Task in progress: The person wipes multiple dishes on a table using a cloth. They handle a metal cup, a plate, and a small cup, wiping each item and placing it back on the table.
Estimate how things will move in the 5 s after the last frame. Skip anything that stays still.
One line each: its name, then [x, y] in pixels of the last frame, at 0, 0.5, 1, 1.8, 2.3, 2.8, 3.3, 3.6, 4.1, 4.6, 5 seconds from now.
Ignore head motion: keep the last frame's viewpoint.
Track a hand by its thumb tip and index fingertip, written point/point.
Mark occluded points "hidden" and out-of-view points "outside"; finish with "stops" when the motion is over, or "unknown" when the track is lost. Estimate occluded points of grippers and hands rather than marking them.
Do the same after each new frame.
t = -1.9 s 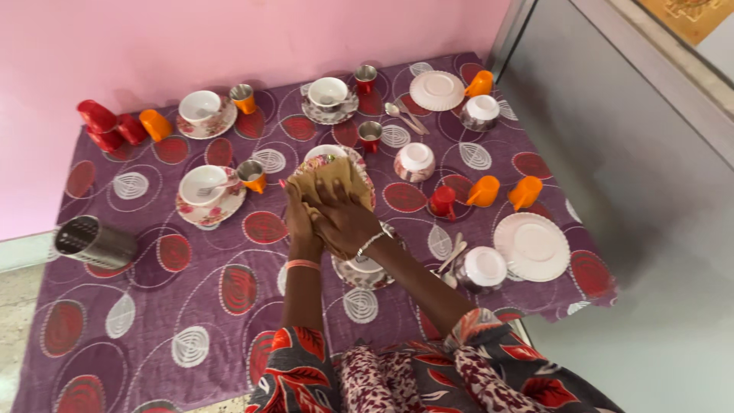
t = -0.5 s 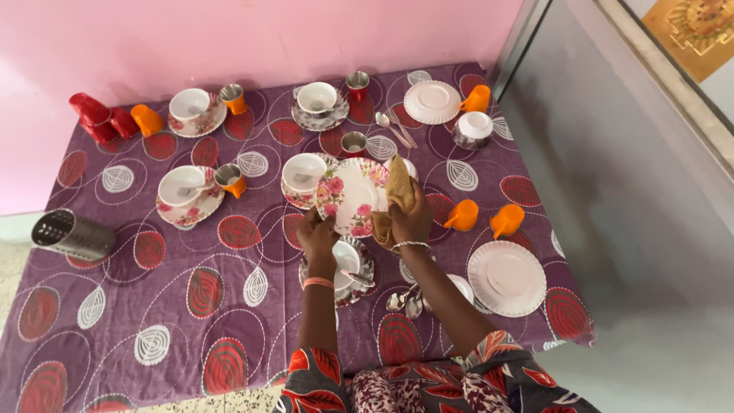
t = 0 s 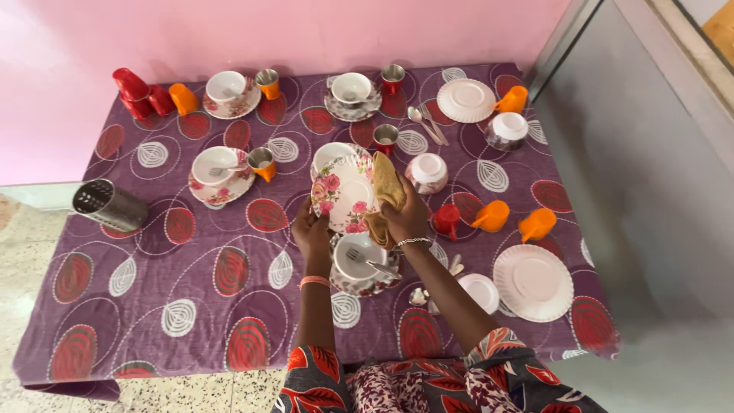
pink floral plate: [350, 193] [293, 214] [250, 228] [239, 235] [226, 241] stops
tan wiping cloth: [384, 193] [320, 211] [267, 228] [246, 236] [263, 212] [280, 203] [343, 183] [411, 177] [466, 167] [463, 145] [450, 119]
left hand: [327, 214]/[315, 193] [261, 228]/[252, 214] [217, 244]/[206, 225] [217, 262]/[188, 233] [242, 239]/[204, 197] [270, 237]/[253, 185] [347, 211]/[328, 167] [410, 202]/[401, 158] [455, 196]/[455, 159] [451, 168]/[449, 141] [439, 148]/[428, 126]
right hand: [385, 203]/[400, 171] [321, 221]/[328, 187] [264, 238]/[275, 208] [246, 241]/[252, 212] [265, 217]/[275, 191] [288, 217]/[291, 186] [347, 205]/[353, 174] [412, 200]/[423, 168] [470, 188]/[479, 158] [469, 160]/[473, 135] [458, 133]/[460, 113]

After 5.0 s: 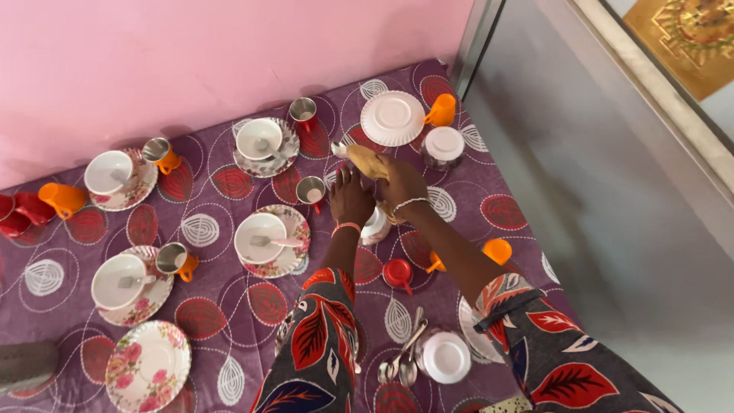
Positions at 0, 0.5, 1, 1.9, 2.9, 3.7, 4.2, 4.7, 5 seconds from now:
tan wiping cloth: [369, 164] [348, 168] [348, 167] [358, 170] [374, 193] [396, 232] [355, 281] [326, 311] [351, 275]
left hand: [370, 189]/[353, 166] [359, 191]/[345, 175] [360, 195]/[344, 170] [357, 192]/[350, 181] [366, 218]/[369, 214] [372, 271]/[376, 256] [344, 285]/[348, 275] [322, 310]/[325, 297] [326, 310]/[334, 293]
right hand: [382, 178]/[379, 154] [360, 168]/[358, 163] [358, 160]/[361, 160] [365, 180]/[373, 175] [369, 211]/[380, 183] [409, 212]/[405, 221] [348, 270]/[360, 261] [321, 314]/[333, 291] [352, 261]/[354, 253]

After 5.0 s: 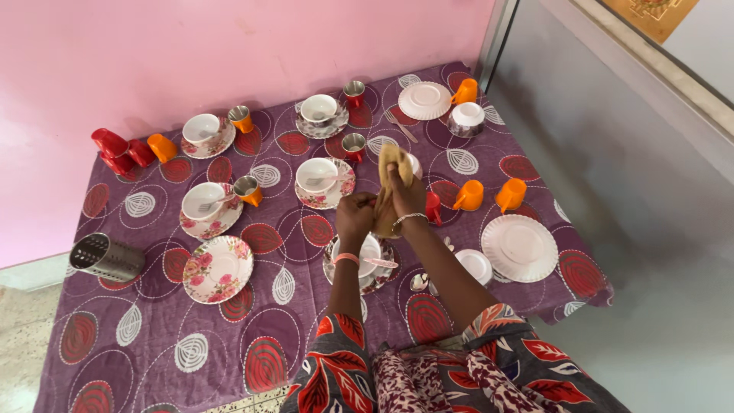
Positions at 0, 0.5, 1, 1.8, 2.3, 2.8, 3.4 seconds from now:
tan wiping cloth: [389, 184] [385, 185] [370, 187] [333, 194] [341, 210] [346, 219] [346, 224]
left hand: [370, 206]/[376, 195] [377, 199]/[377, 192] [357, 189]/[359, 190] [323, 198]/[328, 196] [321, 195]/[319, 193] [320, 196]/[314, 200] [323, 190]/[318, 197]
right hand: [392, 165]/[390, 171] [375, 193]/[382, 192] [369, 197]/[371, 186] [335, 191]/[340, 181] [335, 201]/[346, 193] [338, 211]/[348, 205] [335, 211]/[343, 206]

